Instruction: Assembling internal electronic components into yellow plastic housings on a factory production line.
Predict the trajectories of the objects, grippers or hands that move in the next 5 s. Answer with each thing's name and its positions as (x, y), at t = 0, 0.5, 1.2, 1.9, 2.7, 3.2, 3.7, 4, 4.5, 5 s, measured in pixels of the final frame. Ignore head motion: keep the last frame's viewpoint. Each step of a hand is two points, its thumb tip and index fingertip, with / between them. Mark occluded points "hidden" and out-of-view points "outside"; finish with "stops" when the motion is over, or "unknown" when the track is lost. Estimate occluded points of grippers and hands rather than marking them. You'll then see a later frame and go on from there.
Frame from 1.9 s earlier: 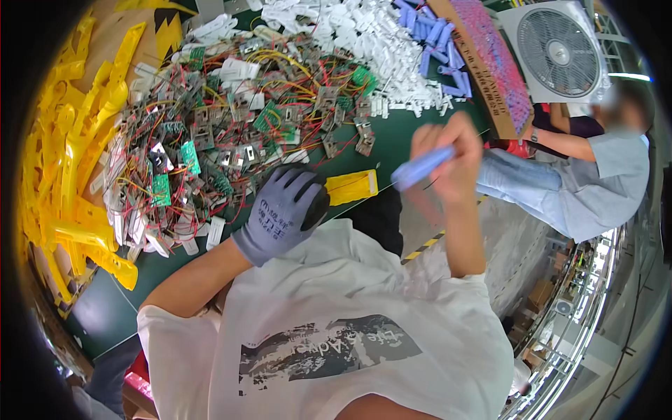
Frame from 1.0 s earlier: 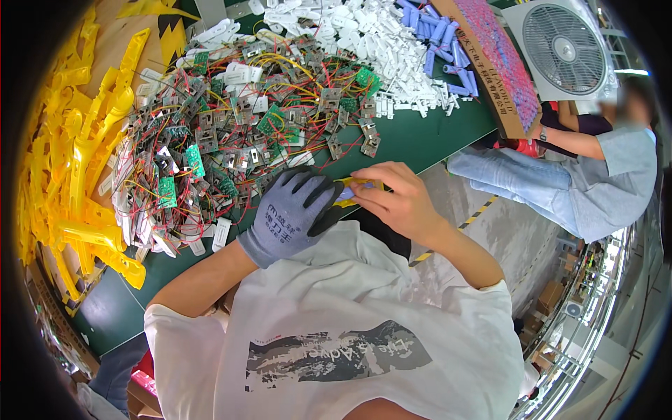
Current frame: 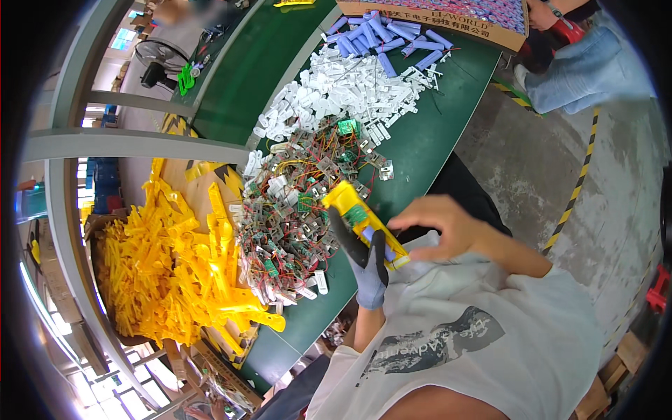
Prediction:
yellow plastic housing: (363, 224) (388, 218) (361, 212) (369, 211) (367, 212) (362, 214) (315, 182) (242, 91) (235, 92) (235, 82)
purple cylindrical battery: (379, 244) (389, 238) hidden hidden hidden hidden hidden hidden hidden (235, 82)
small white plastic switch piece: hidden hidden (346, 105) (383, 196) (380, 199) (374, 199) hidden hidden hidden hidden
left hand: (381, 234)/(333, 212) (398, 240)/(379, 193) (364, 209)/(355, 188) (370, 209)/(364, 192) (373, 209)/(368, 193) (367, 210)/(363, 195) (330, 166)/(306, 148) (245, 79)/(224, 87) (238, 82)/(222, 94) (259, 213)/(259, 202)
right hand: (414, 254)/(397, 226) (371, 98)/(369, 94) (347, 116)/(344, 100) (384, 208)/(381, 190) (383, 214)/(374, 190) (377, 212)/(369, 190) (399, 189)/(397, 191) (376, 210)/(397, 214) (391, 226)/(407, 229) (381, 218)/(401, 221)

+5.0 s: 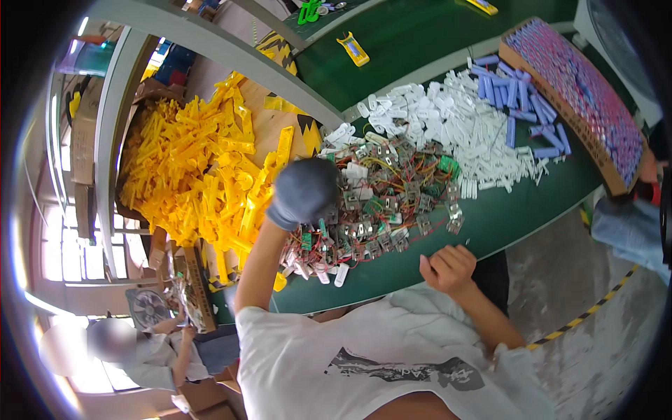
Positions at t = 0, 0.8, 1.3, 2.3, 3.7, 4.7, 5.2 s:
yellow plastic housing: hidden (305, 164) (397, 260) (425, 256) (421, 272) (386, 237) (368, 218)
green circuit board with wires: (448, 166) (448, 166) (448, 166) (450, 144) hidden (457, 262) (455, 286)
left hand: (330, 188)/(336, 180) (301, 195)/(285, 166) (408, 284)/(406, 261) (427, 271)/(456, 264) (420, 311)/(448, 283) (418, 249)/(386, 218) (391, 226)/(366, 196)
right hand: (425, 255)/(438, 268) (459, 239)/(452, 213) (425, 281)/(426, 270) (463, 143)/(469, 137) (449, 263)/(422, 269) (449, 274)/(454, 266) (439, 301)/(441, 273)

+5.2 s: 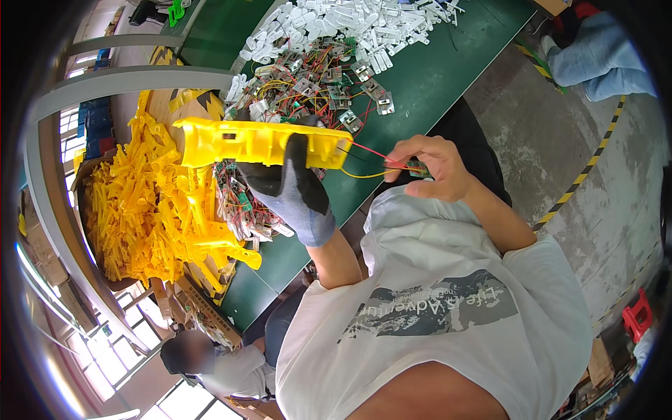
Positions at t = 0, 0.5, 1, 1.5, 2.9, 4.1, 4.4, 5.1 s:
yellow plastic housing: (265, 144) (249, 146) (322, 129) (373, 138) (383, 139) (341, 133) (353, 140) (383, 155)
green circuit board with wires: (414, 168) (419, 152) (384, 133) (365, 125) (380, 125) (324, 128) (326, 139) hidden
left hand: (293, 138)/(252, 125) (263, 143)/(241, 132) (344, 152)/(304, 107) (360, 139)/(361, 113) (371, 135)/(373, 123) (328, 146)/(316, 124) (350, 171)/(340, 140) (369, 168)/(368, 158)
right hand: (408, 195)/(390, 161) (423, 164)/(411, 142) (400, 142)/(388, 136) (369, 116)/(384, 122) (390, 117)/(400, 122) (381, 154)/(382, 120) (392, 152)/(381, 112) (414, 155)/(392, 130)

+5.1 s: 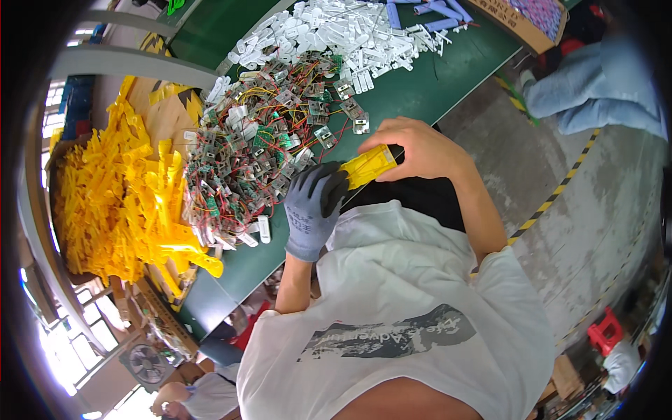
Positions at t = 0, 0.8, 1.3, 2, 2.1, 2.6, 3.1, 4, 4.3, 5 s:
yellow plastic housing: (355, 173) (347, 168) (344, 168) (348, 171) (349, 170) (347, 172) (340, 180) (341, 159) (315, 181) (318, 191)
green circuit board with wires: hidden hidden hidden hidden hidden hidden hidden (358, 155) (325, 179) (339, 177)
small white plastic end piece: hidden (389, 123) (394, 156) (389, 154) (389, 156) (387, 156) hidden hidden hidden hidden
purple cylindrical battery: hidden hidden hidden hidden hidden outside (355, 174) (386, 164) (340, 200) hidden
left hand: (340, 185)/(339, 175) (346, 186)/(339, 168) (348, 184)/(342, 170) (349, 190)/(343, 173) (345, 186)/(341, 174) (350, 186)/(343, 171) (352, 190)/(342, 167) (355, 225)/(355, 223) (358, 213)/(301, 158) (341, 187)/(333, 152)
right hand: (385, 176)/(366, 150) (393, 116)/(391, 111) (394, 149)/(391, 143) (391, 155)/(387, 144) (426, 83)/(426, 76) (449, 1)/outside (366, 178)/(340, 166) (384, 186)/(378, 168) (359, 226)/(361, 204) (377, 49)/(369, 41)

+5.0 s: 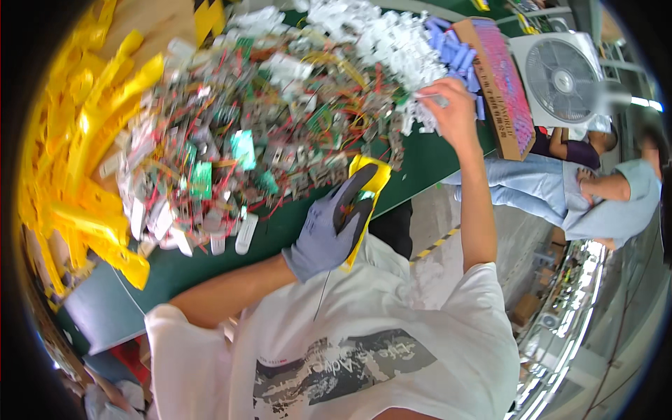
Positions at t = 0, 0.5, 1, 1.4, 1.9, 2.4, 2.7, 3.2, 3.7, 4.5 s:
yellow plastic housing: (361, 208) (364, 207) (361, 200) (362, 205) (343, 207) (305, 203) outside outside outside outside
green circuit board with wires: (363, 196) (366, 200) (368, 203) (369, 206) (342, 200) (310, 192) hidden hidden hidden hidden
small white plastic switch piece: (420, 96) (394, 219) (376, 207) (374, 212) (360, 215) hidden hidden hidden hidden hidden
left hand: (364, 207)/(365, 169) (361, 208)/(367, 171) (358, 213)/(368, 183) (356, 218)/(363, 191) (346, 232)/(351, 208) (316, 194)/(301, 163) outside outside outside unknown
right hand: (425, 99)/(425, 90) (379, 224)/(384, 221) (364, 222)/(376, 196) (361, 233)/(374, 202) (354, 233)/(359, 207) (364, 186)/(358, 194) (346, 195)/(354, 202) (322, 191)/(317, 183) (338, 185)/(338, 183) (501, 145)/(516, 141)

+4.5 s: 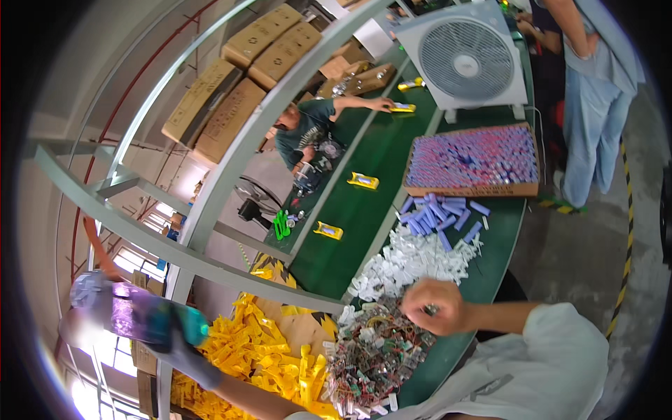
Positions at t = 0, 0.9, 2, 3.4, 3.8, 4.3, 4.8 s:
purple and teal water bottle: (139, 313) (458, 312) (386, 306) (457, 279) (526, 233) (483, 267) (427, 314)
left hand: (173, 320)/(142, 319) (464, 337)/(431, 333) (516, 356)/(518, 344) (510, 358)/(512, 343) (510, 353)/(515, 336) stops
right hand: (409, 318)/(407, 312) (447, 326)/(475, 259) (399, 360)/(381, 291) (454, 366)/(378, 356) (523, 339)/(520, 299) (458, 346)/(438, 363) (429, 349)/(448, 331)

